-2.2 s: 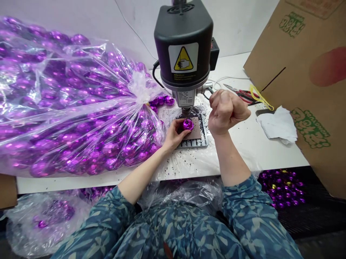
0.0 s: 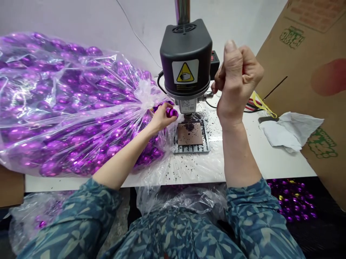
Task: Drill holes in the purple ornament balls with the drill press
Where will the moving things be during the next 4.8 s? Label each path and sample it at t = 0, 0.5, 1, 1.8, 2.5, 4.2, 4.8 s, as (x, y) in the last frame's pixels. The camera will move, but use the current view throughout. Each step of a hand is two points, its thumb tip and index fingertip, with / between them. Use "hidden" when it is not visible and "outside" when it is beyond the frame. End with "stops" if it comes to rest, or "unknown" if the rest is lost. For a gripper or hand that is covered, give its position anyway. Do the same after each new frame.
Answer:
drill press feed lever: (217, 86) (218, 86) (218, 87) (213, 97) (212, 102) (216, 91) (217, 91)
purple ornament ball: (171, 114) (182, 131) (188, 130) (190, 130) (190, 130) hidden hidden
purple ornament ball: hidden hidden hidden hidden hidden (168, 106) (181, 134)
left hand: (176, 119)/(171, 110) (186, 134)/(180, 127) (190, 136)/(188, 124) (193, 135)/(186, 126) (193, 135)/(186, 126) (173, 108)/(171, 104) (181, 134)/(177, 128)
right hand: (235, 39)/(229, 78) (251, 42)/(228, 78) (252, 45)/(229, 79) (230, 83)/(227, 111) (218, 111)/(220, 128) (239, 61)/(226, 90) (227, 66)/(225, 90)

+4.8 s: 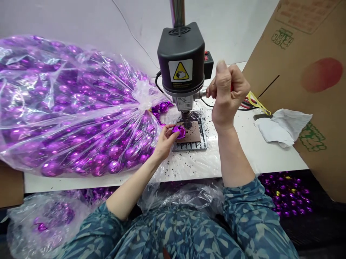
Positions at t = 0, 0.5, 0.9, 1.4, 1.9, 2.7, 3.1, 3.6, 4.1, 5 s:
drill press feed lever: (212, 89) (212, 90) (212, 90) (210, 93) (208, 97) (209, 90) (208, 89) (209, 87) (211, 88) (210, 90)
purple ornament ball: (180, 132) (183, 126) (187, 129) (188, 128) (188, 128) (183, 139) hidden hidden hidden hidden
purple ornament ball: (163, 108) (163, 108) (163, 108) (163, 108) (163, 108) (163, 108) (163, 108) (161, 116) (181, 131) (187, 127)
left hand: (180, 132)/(176, 126) (187, 130)/(182, 121) (190, 134)/(183, 124) (191, 134)/(184, 125) (191, 133)/(184, 124) (189, 146)/(183, 138) (175, 158)/(181, 156) (167, 121)/(167, 113) (176, 126)/(177, 123) (190, 133)/(184, 124)
right hand: (219, 65)/(219, 88) (220, 66)/(218, 90) (221, 67)/(218, 92) (222, 74)/(221, 100) (217, 98)/(219, 116) (233, 57)/(223, 84) (227, 55)/(222, 84) (228, 59)/(223, 87) (224, 61)/(219, 89) (222, 66)/(218, 90)

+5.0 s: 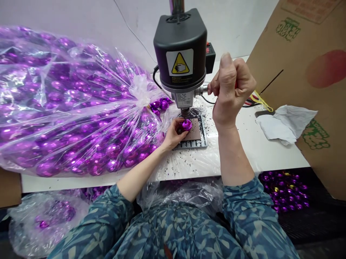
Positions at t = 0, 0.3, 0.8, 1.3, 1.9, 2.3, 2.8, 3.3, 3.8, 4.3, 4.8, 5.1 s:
drill press feed lever: (212, 85) (213, 85) (210, 91) (210, 95) (210, 83) (211, 80) (213, 80) (213, 82) (213, 82) (213, 82) (210, 89) (209, 92)
purple ornament ball: (187, 125) (187, 126) (187, 126) (187, 126) (184, 171) hidden hidden hidden hidden hidden hidden hidden
purple ornament ball: hidden hidden hidden hidden hidden hidden (168, 99) (176, 130) (183, 123) (188, 126) stops
left hand: (190, 131)/(184, 121) (191, 132)/(183, 123) (191, 132)/(184, 123) (191, 132)/(184, 123) (191, 178)/(191, 169) (164, 122)/(171, 122) (169, 106)/(172, 103) (175, 129)/(174, 123) (185, 125)/(179, 119) (190, 132)/(185, 121) stops
right hand: (227, 57)/(221, 86) (232, 58)/(223, 88) (222, 82)/(221, 109) (217, 101)/(219, 119) (236, 39)/(227, 78) (229, 38)/(224, 78) (230, 42)/(222, 81) (234, 45)/(224, 81) (226, 49)/(223, 80) (231, 48)/(224, 82) (225, 76)/(225, 104) (220, 91)/(221, 113)

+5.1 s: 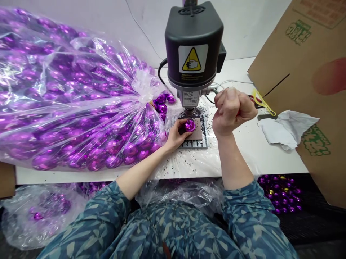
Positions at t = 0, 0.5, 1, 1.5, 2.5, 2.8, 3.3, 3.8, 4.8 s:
drill press feed lever: (217, 93) (217, 93) (221, 82) (222, 80) (225, 84) (224, 83) (219, 91) (218, 94) (222, 81)
purple ornament ball: hidden hidden hidden (161, 110) (185, 124) (189, 126) (189, 125) (189, 125) hidden
left hand: (192, 132)/(187, 121) (192, 132)/(187, 121) (178, 201)/(184, 193) (165, 114)/(167, 114) (187, 126)/(184, 117) (193, 132)/(188, 120) (193, 132)/(189, 119) (193, 132)/(189, 119) (163, 116)/(170, 114)
right hand: (230, 93)/(228, 114) (230, 92)/(225, 115) (262, 39)/(240, 75) (244, 35)/(234, 74) (254, 46)/(235, 82) (249, 49)/(238, 83) (238, 77)/(233, 107) (226, 102)/(224, 119) (246, 36)/(233, 76)

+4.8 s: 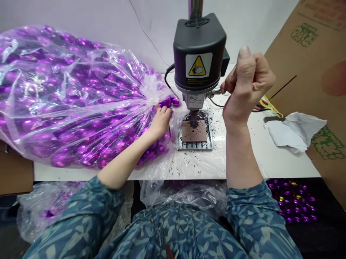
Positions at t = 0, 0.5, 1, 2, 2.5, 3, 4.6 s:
drill press feed lever: (226, 85) (227, 85) (228, 86) (229, 87) (224, 93) (221, 98) (227, 80)
purple ornament ball: (167, 112) (169, 109) (190, 131) (196, 128) (195, 128) (195, 127) hidden
left hand: (168, 118)/(175, 117) (173, 111)/(172, 105) (189, 127)/(186, 124) (196, 135)/(191, 124) stops
right hand: (247, 45)/(236, 80) (251, 50)/(234, 81) (260, 52)/(238, 84) (253, 54)/(241, 87) (247, 77)/(237, 106) (231, 102)/(230, 120) (262, 27)/(241, 74)

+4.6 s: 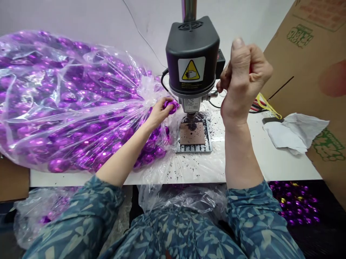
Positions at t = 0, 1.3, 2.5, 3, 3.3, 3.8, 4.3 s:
drill press feed lever: (222, 83) (219, 95) (220, 84) (219, 81) (221, 82) (222, 83) (224, 86)
purple ornament ball: hidden (192, 130) (188, 144) hidden hidden hidden hidden
purple ornament ball: hidden (173, 104) (173, 104) (173, 104) (172, 108) (170, 117) (187, 129)
right hand: (255, 30)/(237, 76) (241, 78)/(234, 105) (259, 11)/(235, 72) (249, 30)/(236, 72) (243, 30)/(235, 72) (255, 33)/(236, 73) (256, 30)/(237, 76)

